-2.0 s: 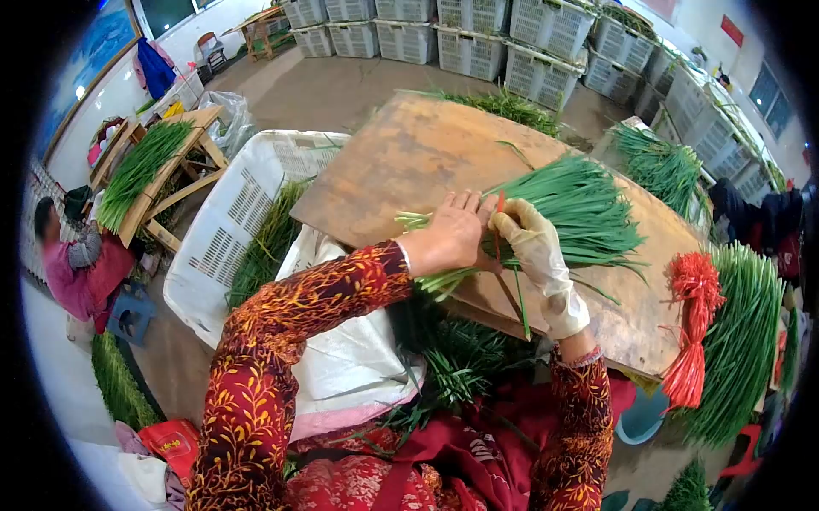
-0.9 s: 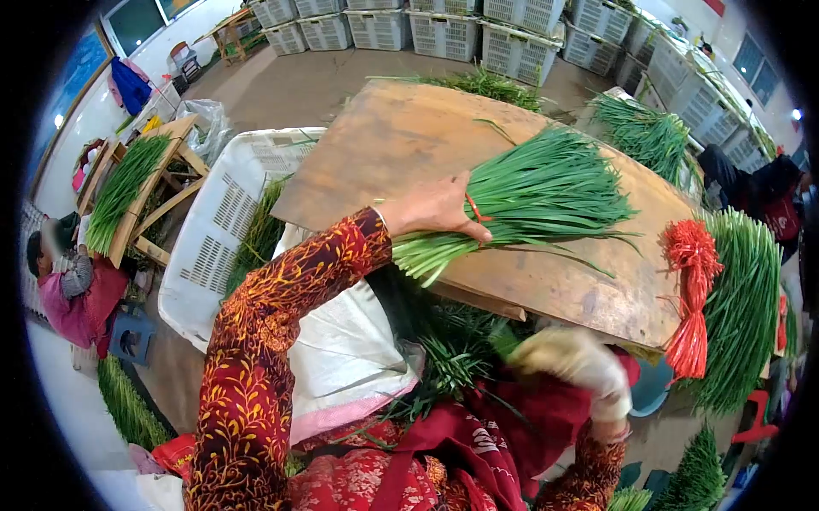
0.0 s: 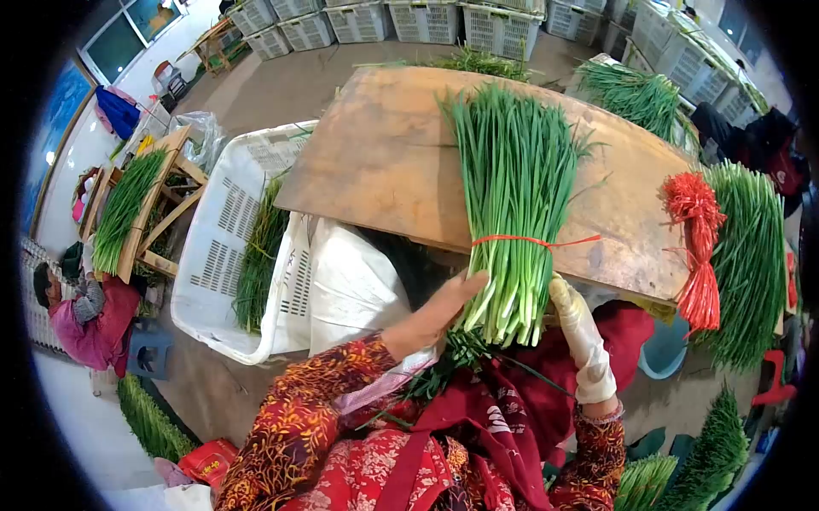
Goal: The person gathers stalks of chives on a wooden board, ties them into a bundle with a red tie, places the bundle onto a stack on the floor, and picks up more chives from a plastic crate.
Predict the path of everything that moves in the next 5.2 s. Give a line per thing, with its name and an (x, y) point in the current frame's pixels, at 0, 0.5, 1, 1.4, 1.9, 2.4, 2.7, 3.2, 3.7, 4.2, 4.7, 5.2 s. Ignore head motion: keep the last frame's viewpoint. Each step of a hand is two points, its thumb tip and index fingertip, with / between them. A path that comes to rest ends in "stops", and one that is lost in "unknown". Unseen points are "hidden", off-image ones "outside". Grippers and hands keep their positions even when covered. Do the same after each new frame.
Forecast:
chive bundle with red tie: (514, 204) (506, 230) (515, 207) (649, 64) (652, 111) (614, 88) (620, 88) (633, 78) (662, 78) (655, 80) (647, 72) (456, 185)
left hand: (484, 272)/(500, 273) (487, 321)/(483, 298) (508, 316)/(499, 278) (603, 178)/(591, 107) (570, 200)/(562, 154) (557, 215)/(557, 161) (554, 220)/(567, 180) (596, 176)/(592, 121) (685, 95)/(647, 11) (680, 78)/(655, 35) (657, 57)/(638, 32) (269, 157)/(287, 146)
right hand: (550, 282)/(537, 273) (514, 348)/(522, 311) (509, 328)/(533, 277) (602, 190)/(604, 149) (574, 228)/(586, 196) (562, 205)/(570, 169) (574, 205)/(582, 176) (615, 180)/(610, 160) (687, 90)/(689, 68) (681, 92)/(682, 73) (671, 76)/(672, 58) (411, 187)/(414, 160)

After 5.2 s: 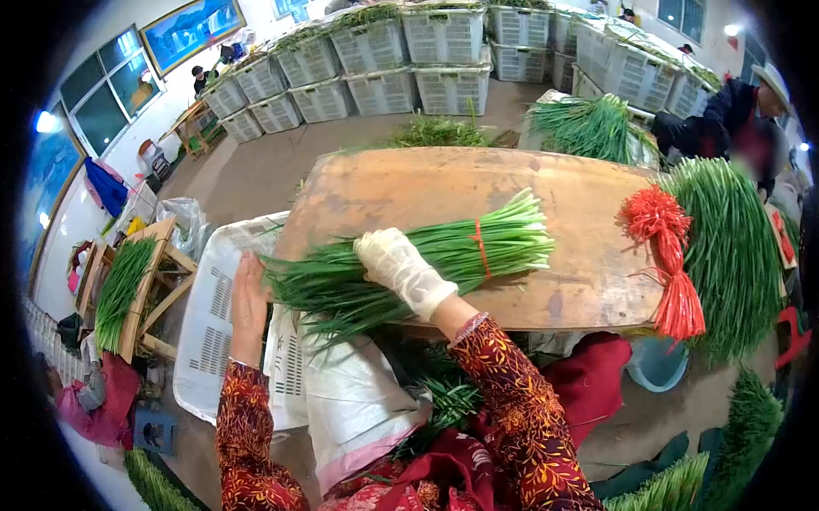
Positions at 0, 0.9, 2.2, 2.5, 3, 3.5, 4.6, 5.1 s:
chive bundle with red tie: (409, 266) (388, 265) (409, 280) (399, 289) stops
left hand: (243, 261)/(258, 248) (472, 256)/(477, 223) (482, 298)/(491, 238) (481, 280)/(485, 247) (487, 313)/(485, 251) (485, 316)/(472, 250) stops
right hand: (370, 273)/(369, 249) (474, 237)/(469, 235) (489, 328)/(488, 340) (499, 300)/(499, 323) (534, 211)/(526, 209) (491, 254)/(495, 249) (492, 256)/(498, 247) (581, 208)/(584, 210)

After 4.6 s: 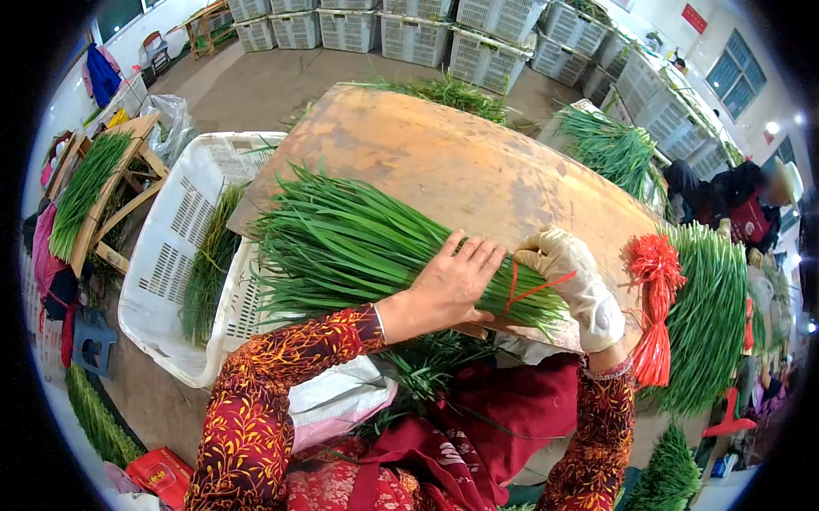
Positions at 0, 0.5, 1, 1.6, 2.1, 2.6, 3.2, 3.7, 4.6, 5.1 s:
chive bundle with red tie: (403, 255) (407, 256) (433, 262) (426, 257) (424, 259) (424, 258) (413, 257) (431, 259) (488, 266) (270, 256)
left hand: (489, 317)/(502, 248) (487, 316)/(502, 248) (492, 317)/(515, 248) (498, 318)/(522, 255) (500, 318)/(522, 254) (496, 316)/(519, 253) (490, 315)/(503, 240) unknown
right hand: (520, 259)/(525, 249) (608, 237)/(610, 240) (586, 253)/(581, 243) (543, 261)/(546, 257) (563, 252)/(567, 251) (549, 260)/(554, 257) (519, 258)/(525, 255) (513, 253)/(515, 246) (560, 360)/(571, 334) (350, 362)/(385, 244)

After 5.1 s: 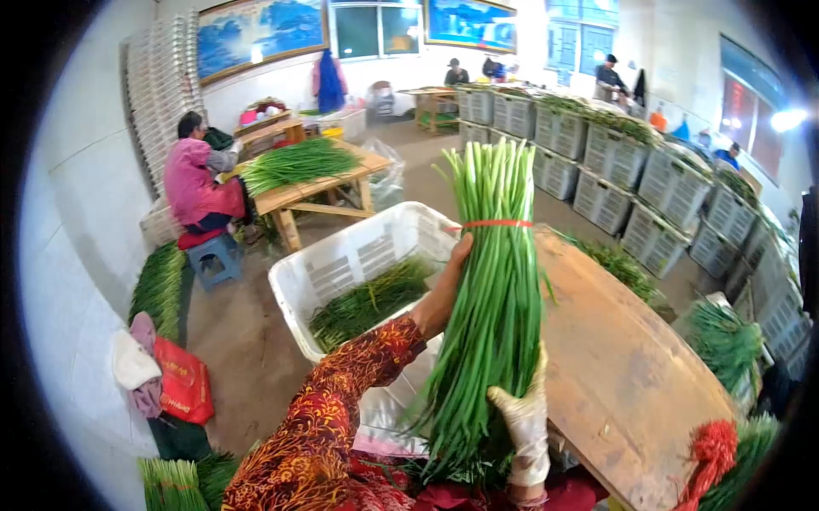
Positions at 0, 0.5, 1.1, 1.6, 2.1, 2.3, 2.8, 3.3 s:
chive bundle with red tie: (489, 307) (430, 314) (322, 313) (192, 352) (169, 477) (201, 495) outside (210, 508)
left hand: (469, 235)/(503, 249) (386, 283)/(409, 283) (305, 319)/(339, 315) (160, 355)/(162, 353) (170, 472)/(135, 450) (215, 496)/(184, 479) outside/(207, 504) outside/(205, 503)
right hand: (484, 394)/(540, 343) (457, 382)/(491, 347) (367, 341)/(367, 292) (338, 372)/(331, 361) (346, 374)/(338, 366) (355, 372)/(344, 364) (360, 369)/(355, 363) (349, 382)/(340, 374)

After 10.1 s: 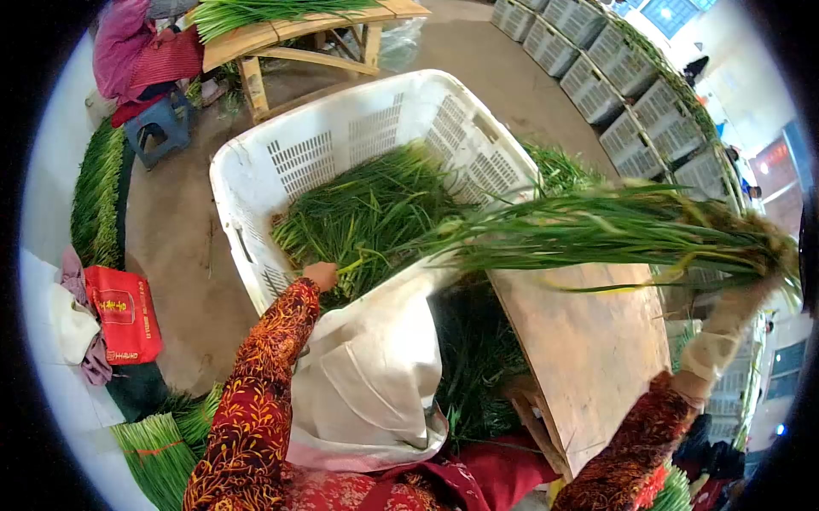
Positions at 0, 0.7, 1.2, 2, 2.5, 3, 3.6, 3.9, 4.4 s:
small handful of loose chives: (614, 236) (603, 264) stops
large handful of loose chives: (365, 192) (365, 192) (365, 192) (367, 204) (378, 199) (387, 204) (366, 179) (347, 194) (341, 210)
left hand: (336, 282)/(334, 272) (323, 265)/(328, 243) (375, 194)/(366, 169) (375, 214)/(367, 197) (408, 210)/(396, 181) (418, 202)/(405, 181) (374, 153)/(370, 138) (355, 165)/(350, 150) (344, 191)/(340, 169)
right hand: (781, 252)/(768, 233) (577, 349)/(584, 306) (559, 296)/(559, 283) (566, 296)/(562, 289) (566, 298)/(563, 294) (573, 301)/(567, 288) (568, 296)/(563, 287) (570, 308)/(566, 297) (393, 218)/(420, 183)

